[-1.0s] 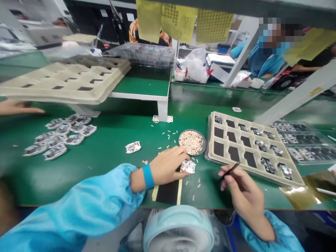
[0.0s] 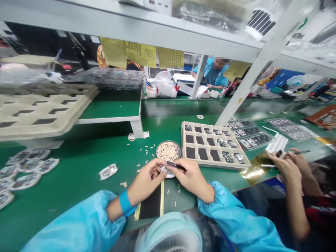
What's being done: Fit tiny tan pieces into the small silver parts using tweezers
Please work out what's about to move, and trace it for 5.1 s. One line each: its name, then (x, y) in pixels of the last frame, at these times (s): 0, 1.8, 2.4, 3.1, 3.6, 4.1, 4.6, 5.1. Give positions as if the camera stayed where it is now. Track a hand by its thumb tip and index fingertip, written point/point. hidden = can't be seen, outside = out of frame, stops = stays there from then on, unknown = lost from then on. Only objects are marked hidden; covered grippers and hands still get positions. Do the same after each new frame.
black tweezers: (175, 166) (188, 124) (164, 147) (165, 145) (162, 149) (162, 148) (170, 149) (164, 158)
small silver part: (167, 172) (156, 161) (150, 152) (152, 151) (152, 154) (152, 154) (154, 159) (151, 160)
left hand: (167, 170)/(165, 166) (159, 153)/(157, 156) (146, 154)/(151, 143) (154, 156)/(152, 144) (155, 157)/(155, 148) (156, 156)/(155, 153) (154, 160)/(156, 159) (153, 161)/(156, 159)
right hand: (170, 168)/(170, 165) (179, 124)/(178, 124) (153, 156)/(157, 157) (153, 153)/(160, 156) (151, 160)/(154, 153) (151, 157)/(156, 153) (161, 154)/(160, 150) (159, 162)/(157, 157)

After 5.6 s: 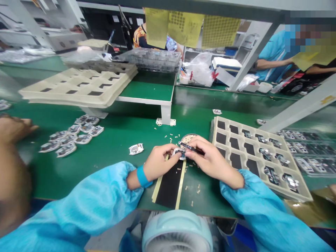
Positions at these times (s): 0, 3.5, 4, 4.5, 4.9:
small silver part: (179, 153) (117, 110) stops
left hand: (181, 153)/(181, 155) (145, 124)/(144, 118) stops

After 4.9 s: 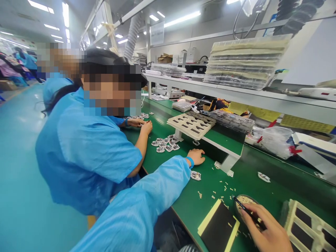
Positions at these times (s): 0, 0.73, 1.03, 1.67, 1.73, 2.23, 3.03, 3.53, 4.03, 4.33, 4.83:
black tweezers: (248, 212) (264, 207) (262, 209) (257, 215) (255, 214) (259, 211) (263, 214) (257, 212) (252, 217) (260, 216) (252, 214)
small silver part: (264, 177) (264, 177) (262, 174) (231, 192) (228, 195) (227, 207) (227, 207) (227, 207) (227, 205) stops
left hand: (204, 159)/(205, 155) (237, 183)/(236, 186) (261, 179)/(262, 167) (239, 194)/(234, 193) (237, 196)/(233, 198) (227, 208)/(229, 211) (224, 206)/(230, 208) (225, 206)/(230, 208) (226, 206)/(230, 206) (223, 204)/(230, 205) (226, 202)/(229, 203)
right hand: (242, 215)/(244, 206) (261, 206)/(259, 215) (260, 202)/(256, 215) (250, 212)/(252, 222) (249, 213)/(251, 222) (246, 206)/(247, 208) (252, 207)/(252, 208) (244, 208)/(246, 206) (242, 214)/(244, 206) (247, 212)/(250, 208) (246, 211)/(245, 209)

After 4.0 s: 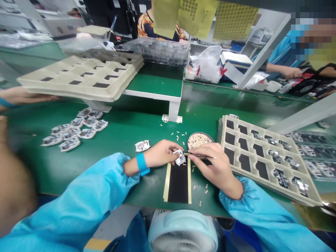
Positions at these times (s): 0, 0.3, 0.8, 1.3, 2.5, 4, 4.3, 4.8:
black tweezers: (200, 155) (205, 152) (199, 153) (252, 138) (204, 137) (201, 139) stops
small silver part: (180, 157) (180, 157) (180, 157) (186, 154) (185, 138) (189, 141) stops
left hand: (180, 155)/(184, 152) (177, 156)/(183, 151) (179, 153)/(183, 150) (182, 153)/(181, 146) (183, 135)/(182, 130) (185, 146)/(187, 131) stops
right hand: (192, 158)/(191, 152) (195, 155)/(197, 151) (194, 154)/(194, 152) (261, 127)/(238, 135) (193, 142)/(192, 140) (191, 143)/(193, 146) stops

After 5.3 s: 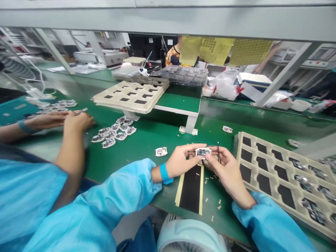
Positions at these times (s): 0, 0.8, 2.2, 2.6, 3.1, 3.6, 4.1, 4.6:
black tweezers: (218, 153) (216, 158) (224, 154) (236, 164) (220, 164) (213, 158) (217, 158) (216, 158)
small silver part: (203, 152) (210, 157) (188, 139) (163, 117) stops
small silver part: (161, 151) (161, 151) (161, 151) (161, 151) (181, 150) (191, 163) stops
left hand: (205, 158)/(206, 146) (204, 159)/(206, 153) (182, 139)/(183, 134) (165, 124)/(162, 126) (186, 160)/(183, 146) (194, 163)/(195, 162) (192, 165)/(194, 164) (189, 165)/(197, 164)
right hand: (206, 157)/(210, 151) (203, 158)/(205, 155) (222, 154)/(221, 153) (241, 152)/(234, 156) (211, 168)/(209, 166) (205, 160)/(206, 158) (207, 158)/(207, 157) (209, 159)/(208, 157)

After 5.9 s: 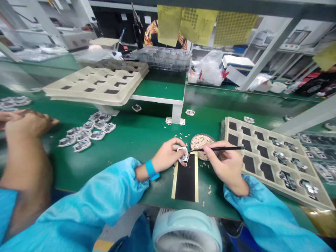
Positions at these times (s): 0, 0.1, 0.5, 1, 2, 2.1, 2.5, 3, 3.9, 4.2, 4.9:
black tweezers: (218, 148) (218, 149) (213, 151) (210, 152) (210, 154) (213, 154) (212, 156) (210, 153) (211, 151) (291, 139) (287, 142)
small silver part: (183, 155) (183, 154) (184, 154) (184, 154) (184, 152) (184, 151) (184, 150) (183, 148) (181, 147) (182, 153) (183, 154)
left hand: (189, 150)/(183, 147) (189, 150)/(184, 146) (189, 151)/(184, 146) (187, 151)/(184, 147) (189, 149)/(185, 146) (189, 148)/(185, 145) (188, 148)/(184, 143) (189, 151)/(183, 142) (188, 151)/(184, 139) (192, 153)/(184, 148) (194, 154)/(188, 151)
right hand: (205, 149)/(206, 147) (204, 149)/(205, 147) (199, 152)/(199, 149) (197, 152)/(197, 151) (199, 155)/(198, 150) (200, 155)/(200, 150) (199, 158)/(199, 153) (200, 155)/(199, 151) (202, 155)/(201, 154) (277, 136)/(268, 141) (274, 144)/(271, 140)

